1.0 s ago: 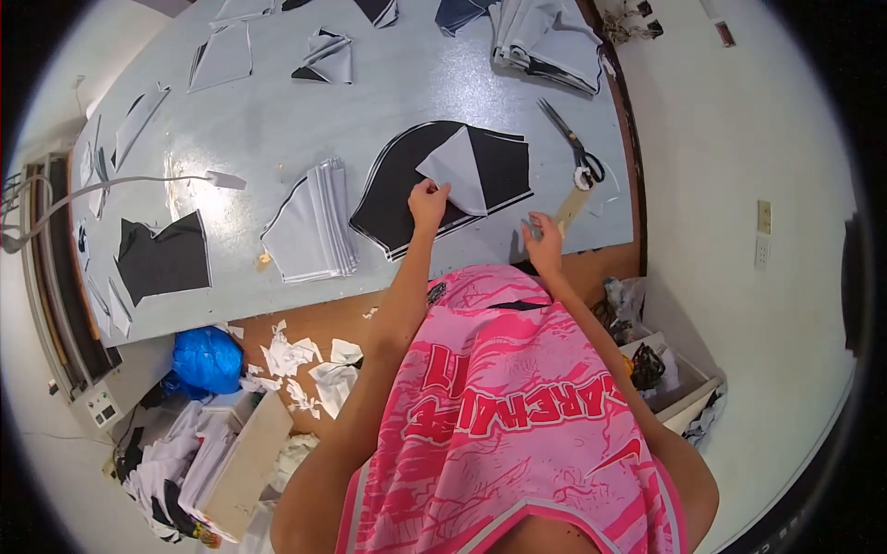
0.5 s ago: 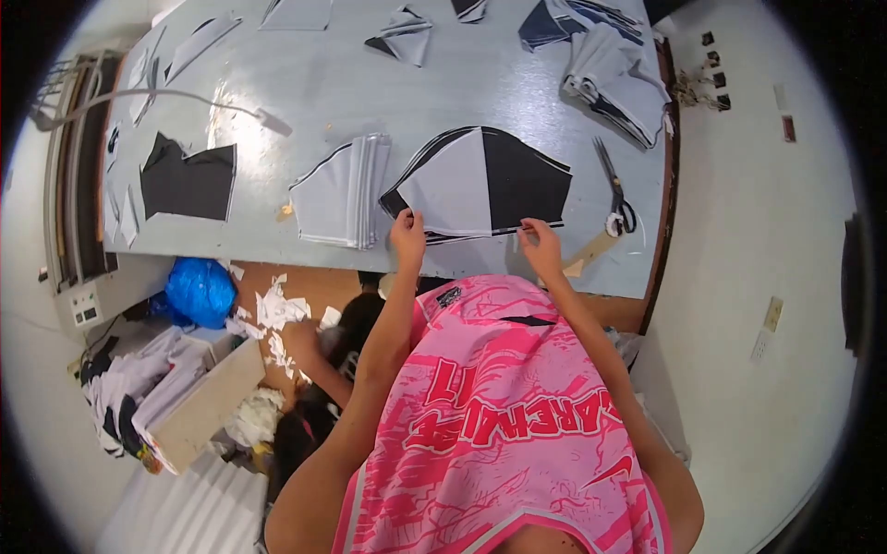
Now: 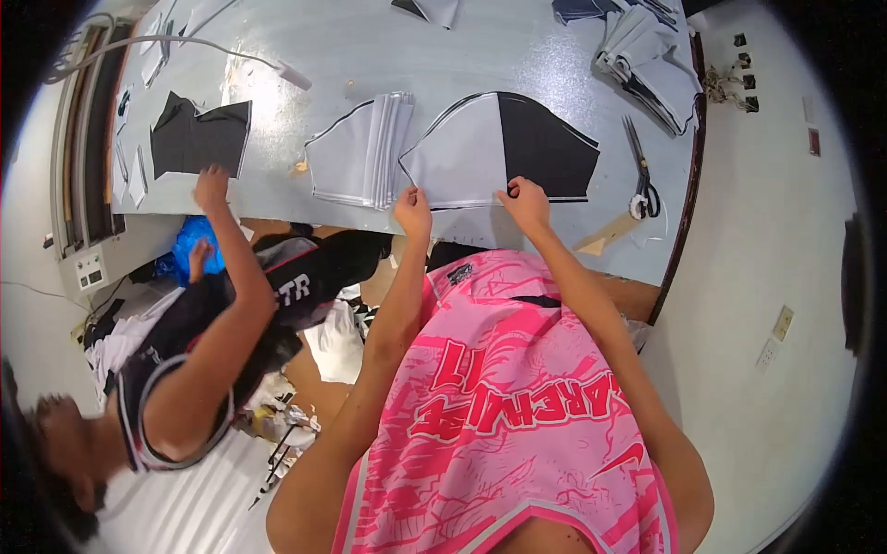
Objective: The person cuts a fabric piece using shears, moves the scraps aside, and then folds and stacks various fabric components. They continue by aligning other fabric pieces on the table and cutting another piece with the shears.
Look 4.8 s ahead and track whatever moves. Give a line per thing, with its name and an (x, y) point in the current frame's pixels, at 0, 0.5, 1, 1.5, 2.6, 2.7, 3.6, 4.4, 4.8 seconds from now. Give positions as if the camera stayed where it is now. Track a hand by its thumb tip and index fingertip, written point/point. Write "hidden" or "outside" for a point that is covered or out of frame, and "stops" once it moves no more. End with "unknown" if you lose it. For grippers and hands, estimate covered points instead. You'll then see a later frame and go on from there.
grey and black fabric sleeve piece: (457, 155) (457, 149) (432, 199) (344, 140) (376, 156) (376, 151) (356, 118) (371, 158) (370, 158)
left hand: (421, 190)/(418, 191) (474, 202)/(464, 173) (381, 238)/(384, 209) (238, 184)/(237, 166) (321, 218)/(306, 191) (325, 211)/(308, 183) (257, 153)/(255, 137) (296, 192)/(292, 182) (296, 203)/(290, 191)
right hand: (499, 193)/(511, 188) (480, 183)/(486, 193) (447, 173)/(461, 183) (300, 143)/(312, 147) (344, 196)/(352, 204) (336, 193)/(343, 201) (320, 128)/(321, 130) (348, 206)/(354, 212) (347, 217)/(353, 221)

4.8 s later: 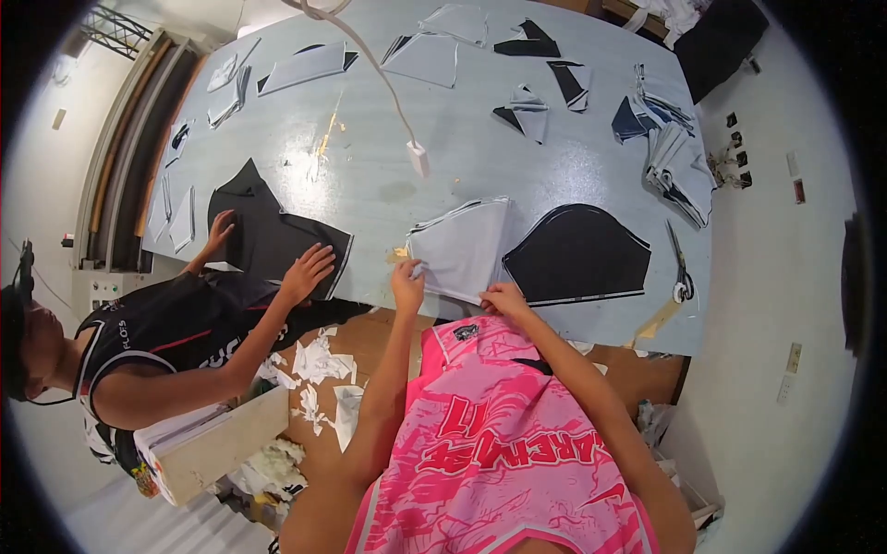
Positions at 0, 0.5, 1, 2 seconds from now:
grey and black fabric sleeve piece: (462, 249) (459, 247) (431, 253) (431, 253)
left hand: (423, 275)/(419, 261) (458, 277)/(455, 262) (514, 298)/(517, 278) (551, 197)/(549, 189)
right hand: (479, 293)/(483, 298) (508, 292)/(509, 295) (607, 304)/(608, 304) (655, 270)/(668, 261)

